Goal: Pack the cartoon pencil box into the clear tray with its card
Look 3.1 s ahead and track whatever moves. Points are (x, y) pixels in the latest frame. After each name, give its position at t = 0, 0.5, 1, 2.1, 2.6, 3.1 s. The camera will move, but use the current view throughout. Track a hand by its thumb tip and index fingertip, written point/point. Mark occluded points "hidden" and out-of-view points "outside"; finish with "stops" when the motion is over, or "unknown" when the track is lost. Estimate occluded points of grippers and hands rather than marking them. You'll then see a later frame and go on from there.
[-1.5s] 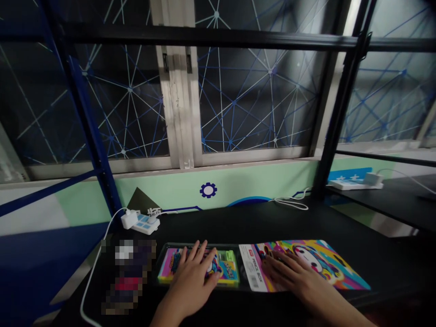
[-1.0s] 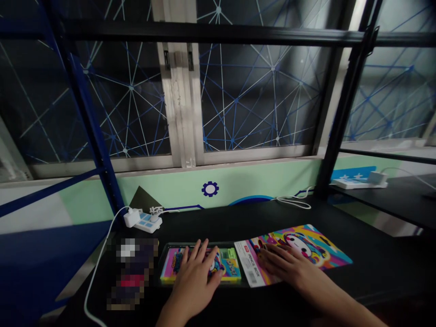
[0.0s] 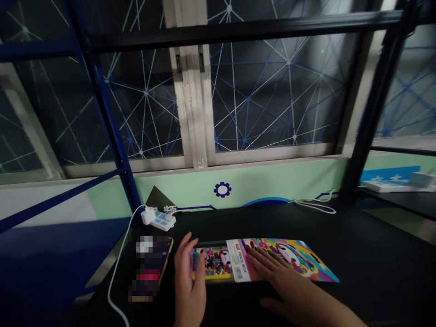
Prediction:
colorful cartoon backing card: (279, 260) (252, 266) (232, 258) (234, 299) (228, 263) (224, 260)
green cartoon pencil box: (219, 262) (219, 262) hidden (222, 284) hidden hidden
clear plastic tray: (219, 260) (185, 264) hidden (225, 274) hidden hidden
left hand: (197, 255)/(195, 242) (175, 281)/(165, 264) (176, 274)/(178, 266) (173, 287)/(172, 281) (182, 280)/(179, 266) (177, 276)/(179, 261)
right hand: (267, 298)/(246, 256) (197, 318)/(206, 263) unknown

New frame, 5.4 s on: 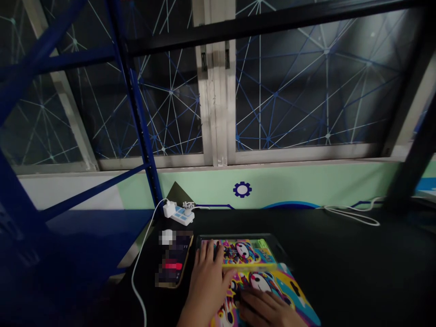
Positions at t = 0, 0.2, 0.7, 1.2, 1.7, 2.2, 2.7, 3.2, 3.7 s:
colorful cartoon backing card: hidden (256, 292) (245, 287) stops
green cartoon pencil box: (238, 253) (238, 253) (232, 245) (231, 244) (229, 241) (256, 295) (263, 301) (266, 302) (262, 301)
left hand: (232, 269)/(223, 244) (230, 262)/(221, 240) (230, 267)/(223, 241) (230, 272)/(221, 239) (216, 253)/(205, 229) (236, 322)/(209, 266) outside/(213, 267) (228, 304)/(212, 259) outside/(208, 264)

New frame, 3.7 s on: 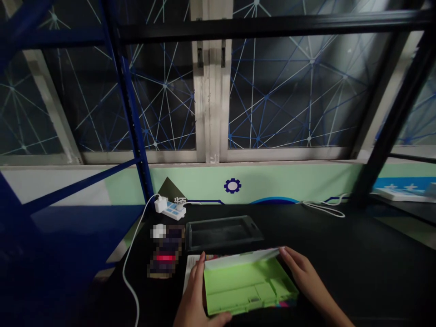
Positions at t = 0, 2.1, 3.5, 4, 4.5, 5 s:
green cartoon pencil box: (249, 283) (245, 276) stops
left hand: (218, 314)/(200, 255) (220, 294)/(214, 269) (220, 296)/(216, 271) (219, 295)/(215, 268) (215, 297)/(213, 268) (208, 284)/(201, 259)

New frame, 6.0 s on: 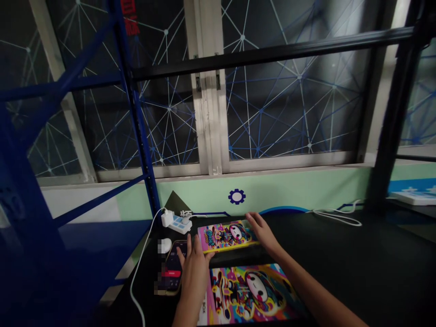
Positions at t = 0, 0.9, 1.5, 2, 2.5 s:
colorful cartoon backing card: (251, 293) (251, 293) (259, 307) (279, 292) (244, 271)
green cartoon pencil box: (228, 236) (227, 250) (227, 264) stops
left hand: (205, 252)/(200, 236) (223, 266)/(222, 251) (220, 264)/(223, 255) (204, 256)/(217, 245) (204, 265)/(206, 261)
right hand: (245, 215)/(244, 217) (243, 229)/(244, 229) outside/(258, 299) (309, 313)/(293, 288) (289, 275)/(286, 246)

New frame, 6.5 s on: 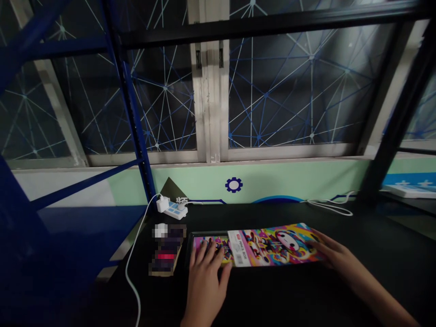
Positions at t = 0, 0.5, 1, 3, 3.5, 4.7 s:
colorful cartoon backing card: (278, 245) (252, 248) (242, 256) (264, 264) (267, 251) (262, 295)
green cartoon pencil box: (219, 251) (219, 251) hidden (209, 267) (208, 250) (208, 250)
clear plastic tray: (219, 248) (201, 249) hidden (207, 264) (208, 247) (225, 239)
left hand: (226, 264)/(226, 249) (195, 258)/(186, 245) (195, 259)/(183, 245) (184, 263)/(184, 256) (220, 257)/(215, 241) (221, 235)/(218, 241)
right hand: (308, 240)/(307, 230) (286, 244)/(281, 235) (281, 248)/(275, 245) (248, 288)/(235, 263) (259, 263)/(241, 251) (249, 321)/(235, 301)

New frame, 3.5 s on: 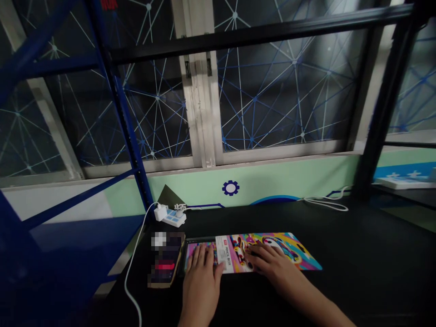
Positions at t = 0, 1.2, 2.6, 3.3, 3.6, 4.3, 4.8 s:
colorful cartoon backing card: (266, 253) (261, 298) (231, 275) stops
green cartoon pencil box: (208, 255) (208, 255) (219, 243) (234, 288) (234, 289) (241, 290) (243, 289)
clear plastic tray: (208, 252) (225, 242) stops
left hand: (220, 261)/(214, 245) (220, 239)/(217, 246) (214, 255)/(196, 230) (213, 310)/(194, 266) (208, 326)/(198, 267) (206, 316)/(187, 258) (206, 296)/(202, 276)
right hand: (258, 265)/(240, 254) (250, 326)/(236, 306) (243, 249)/(236, 230) (268, 302)/(255, 286) outside/(255, 280) (269, 264)/(260, 263) (276, 284)/(270, 259)

